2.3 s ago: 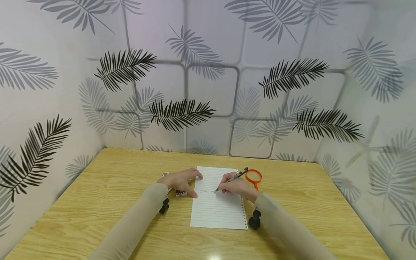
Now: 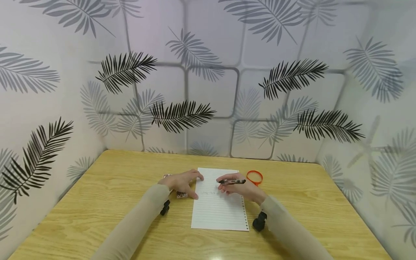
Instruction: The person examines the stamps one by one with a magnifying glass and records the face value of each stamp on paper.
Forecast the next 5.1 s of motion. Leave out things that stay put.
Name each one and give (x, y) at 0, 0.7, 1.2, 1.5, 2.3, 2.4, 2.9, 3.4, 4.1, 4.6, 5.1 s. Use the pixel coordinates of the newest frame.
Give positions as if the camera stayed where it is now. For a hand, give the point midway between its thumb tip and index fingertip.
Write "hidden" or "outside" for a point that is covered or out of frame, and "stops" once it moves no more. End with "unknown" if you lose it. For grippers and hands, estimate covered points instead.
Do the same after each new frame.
black and clear pen: (231, 182) (240, 189) (248, 190) (248, 191) (254, 191) (255, 191) (263, 192) (269, 194) (277, 193) stops
right hand: (219, 179) (226, 174) (234, 173) (235, 173) (245, 172) (246, 172) (254, 173) (260, 174) (266, 177) stops

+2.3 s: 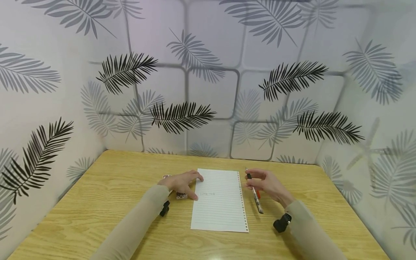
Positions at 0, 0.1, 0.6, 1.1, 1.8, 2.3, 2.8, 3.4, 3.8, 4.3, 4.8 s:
black and clear pen: (254, 192) (255, 192) (263, 193) (269, 195) (276, 195) stops
right hand: (245, 173) (246, 173) (254, 174) (260, 175) (265, 178) (265, 179) (265, 180) (263, 174) (252, 181) (247, 186) (248, 185)

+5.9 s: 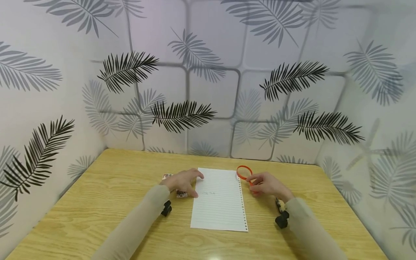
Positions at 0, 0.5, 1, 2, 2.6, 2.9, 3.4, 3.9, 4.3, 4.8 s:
orange-red magnifying glass: (247, 176) (236, 177) (226, 176) (212, 182) (199, 189) (194, 190) (187, 192) (180, 196) (175, 200) (171, 202)
left hand: (203, 182) (194, 172) (181, 179) (172, 186) stops
right hand: (246, 181) (238, 180) (228, 180) (217, 186) (206, 192) (201, 193) (197, 195) (190, 198) (186, 202) (184, 203)

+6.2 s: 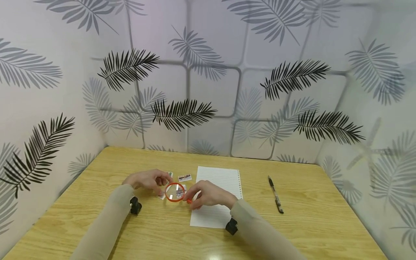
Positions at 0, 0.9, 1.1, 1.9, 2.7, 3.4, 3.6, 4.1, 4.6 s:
orange-red magnifying glass: (179, 194) (215, 179) (220, 180) (232, 181) (248, 180) (253, 181) stops
left hand: (172, 185) (180, 173) (183, 172) (196, 172) (207, 180) (207, 184) (207, 185) (208, 189) (208, 189)
right hand: (190, 198) (217, 186) (222, 186) (231, 186) (244, 184) (248, 183) (249, 184) (249, 184) (256, 178)

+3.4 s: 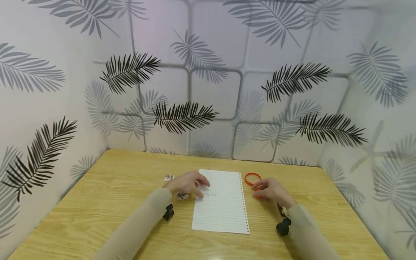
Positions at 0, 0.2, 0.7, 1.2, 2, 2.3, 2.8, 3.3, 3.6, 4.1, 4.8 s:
black and clear pen: (278, 200) (278, 200) (278, 200) (278, 200) (278, 200) (277, 198) (278, 197) (277, 197) (277, 196) (267, 193) (255, 189)
right hand: (250, 186) (251, 187) (251, 187) (258, 181) (266, 184) (266, 185) (267, 186) (267, 186) (267, 184) (257, 180) (251, 180)

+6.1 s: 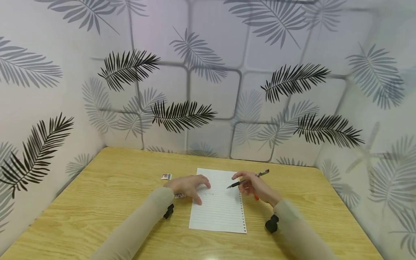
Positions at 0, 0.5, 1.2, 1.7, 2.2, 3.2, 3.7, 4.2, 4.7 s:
black and clear pen: (248, 179) (242, 182) (238, 183) stops
right hand: (236, 174) (226, 179) (223, 184) stops

